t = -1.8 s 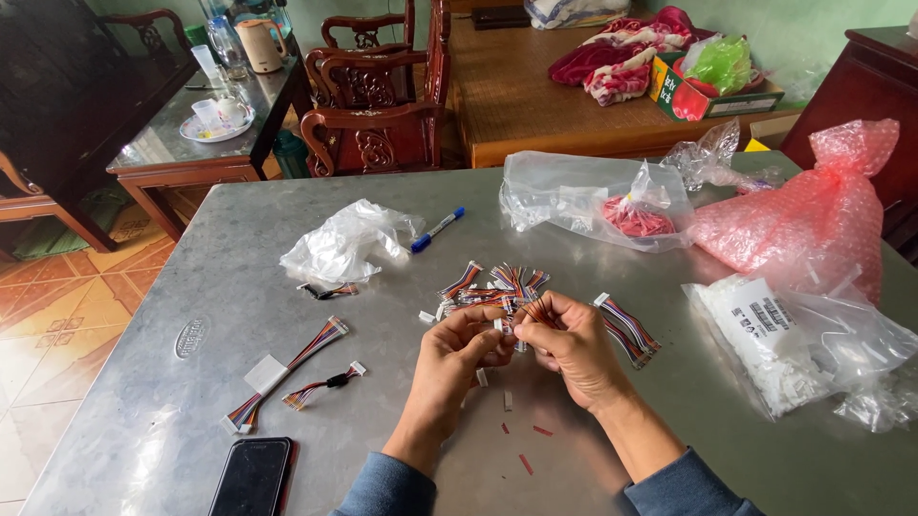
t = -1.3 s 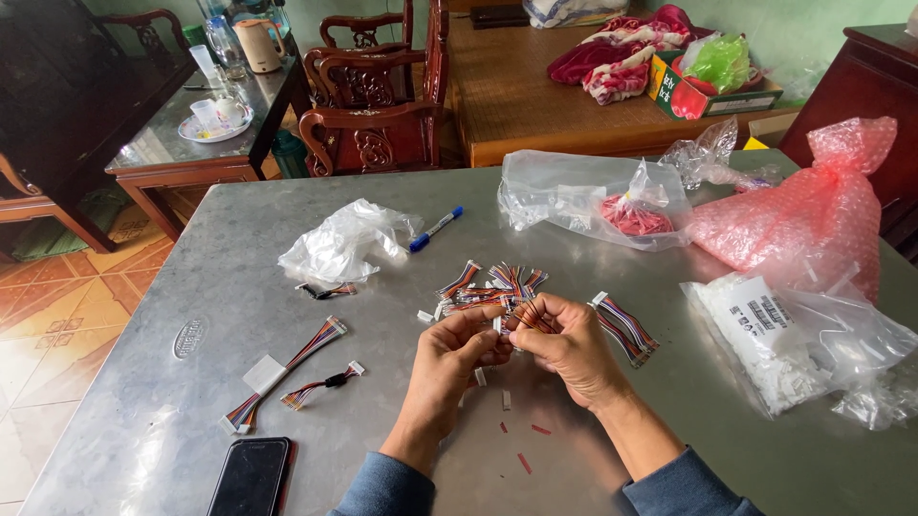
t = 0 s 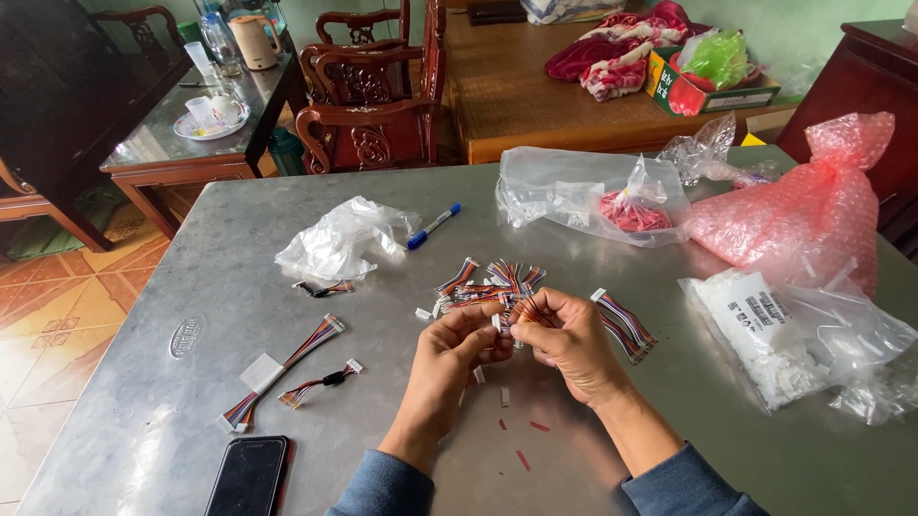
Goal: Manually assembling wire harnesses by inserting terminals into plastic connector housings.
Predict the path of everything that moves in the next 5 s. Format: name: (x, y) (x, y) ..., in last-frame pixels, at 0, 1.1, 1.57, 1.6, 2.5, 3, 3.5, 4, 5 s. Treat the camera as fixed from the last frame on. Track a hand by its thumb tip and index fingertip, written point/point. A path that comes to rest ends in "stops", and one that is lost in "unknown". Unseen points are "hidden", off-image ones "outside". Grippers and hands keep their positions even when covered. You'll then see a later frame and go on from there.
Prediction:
right hand: (514, 330)/(527, 331) (503, 337)/(504, 333) (514, 331)/(524, 335) (514, 331)/(524, 335) (507, 332)/(514, 334) (505, 333)/(512, 335) (513, 331)/(524, 333) stops

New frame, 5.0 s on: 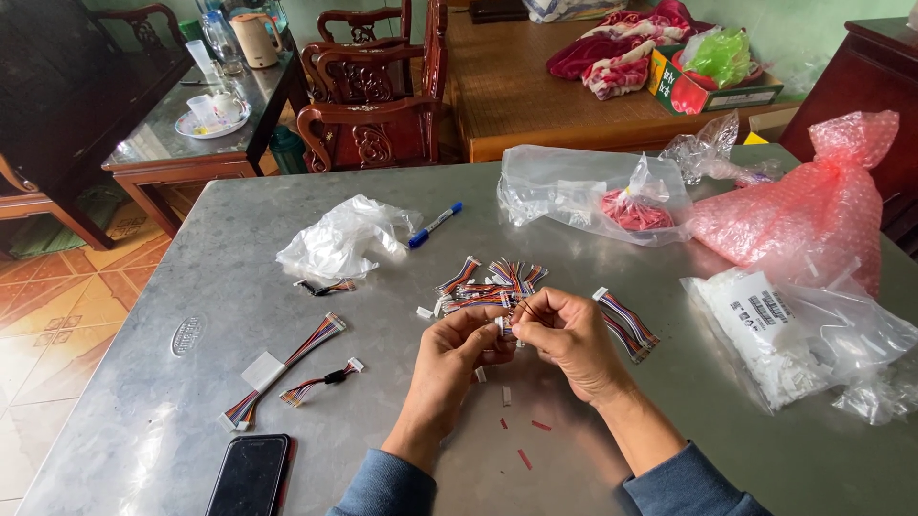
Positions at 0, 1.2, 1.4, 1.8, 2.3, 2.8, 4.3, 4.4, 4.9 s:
multicolored wire harness with white connectors: (519, 310) (516, 313) (516, 313) (518, 311) (516, 312) (514, 312) (597, 306) (597, 306) (616, 327)
left hand: (495, 325)/(508, 315) (499, 321)/(504, 325) (499, 323)/(506, 327) (497, 325)/(510, 316) (497, 326)/(514, 320) (494, 325)/(502, 314) (497, 333)/(454, 369) (498, 334)/(456, 368) (458, 302)/(474, 344)
right hand: (515, 327)/(527, 332) (509, 330)/(520, 334) (509, 330)/(520, 333) (516, 329)/(528, 333) (511, 331)/(525, 335) (515, 328)/(527, 335) (602, 294)/(613, 293) (611, 303)/(612, 301) (501, 332)/(505, 317)

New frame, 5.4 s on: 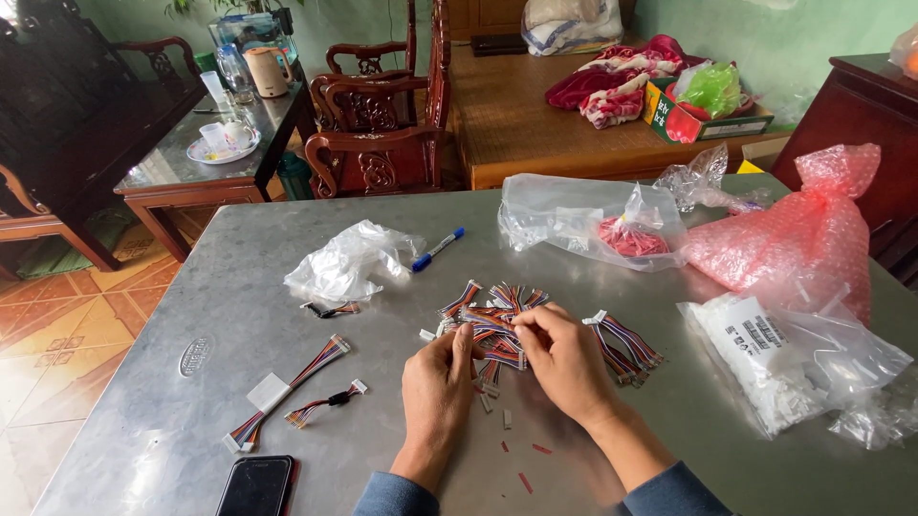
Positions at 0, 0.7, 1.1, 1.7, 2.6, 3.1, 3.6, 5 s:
multicolored wire harness with white connectors: (496, 324) (491, 323) (497, 322) (546, 331) (527, 332) (515, 338) (509, 346) (525, 334)
small white connector housing: hidden hidden hidden (491, 400) (489, 339) (491, 339) (489, 347) (499, 344)
left hand: (466, 326)/(482, 367) (490, 342)/(492, 350) (496, 348)/(498, 360) (516, 422)/(500, 411) (485, 339)/(498, 330) (487, 341)/(493, 329) (488, 343)/(494, 332) (494, 352)/(503, 330)
right hand: (521, 328)/(516, 329) (503, 344)/(503, 349) (512, 339)/(511, 339) (533, 319)/(537, 329) (512, 347)/(518, 348) (503, 357)/(511, 357) (503, 370)/(506, 364) (514, 352)/(524, 355)

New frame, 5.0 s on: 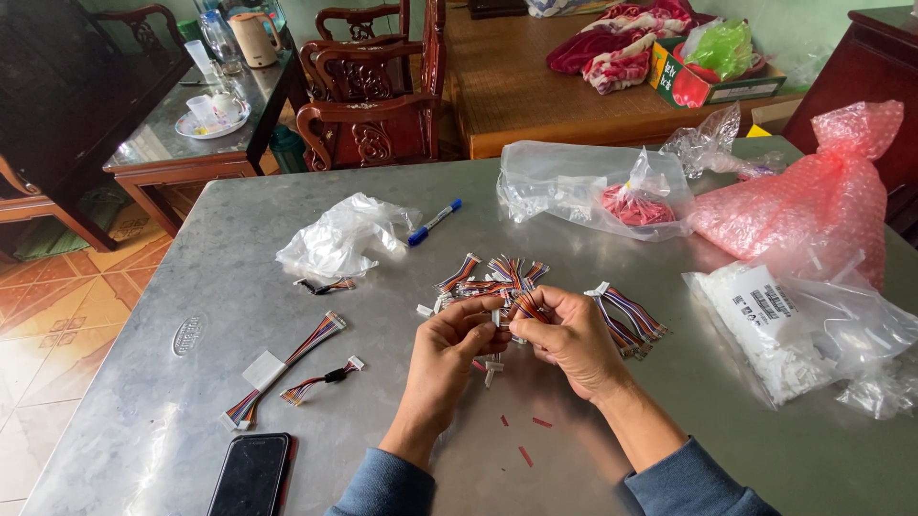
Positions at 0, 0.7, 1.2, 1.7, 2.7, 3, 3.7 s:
left hand: (492, 325)/(501, 302) (492, 315)/(493, 325) (489, 325)/(499, 303) stops
right hand: (512, 324)/(522, 328) (502, 334)/(502, 330) (513, 324)/(523, 328) (506, 327)/(511, 330) (512, 326)/(517, 328) (507, 326)/(517, 331) (513, 322)/(520, 324)

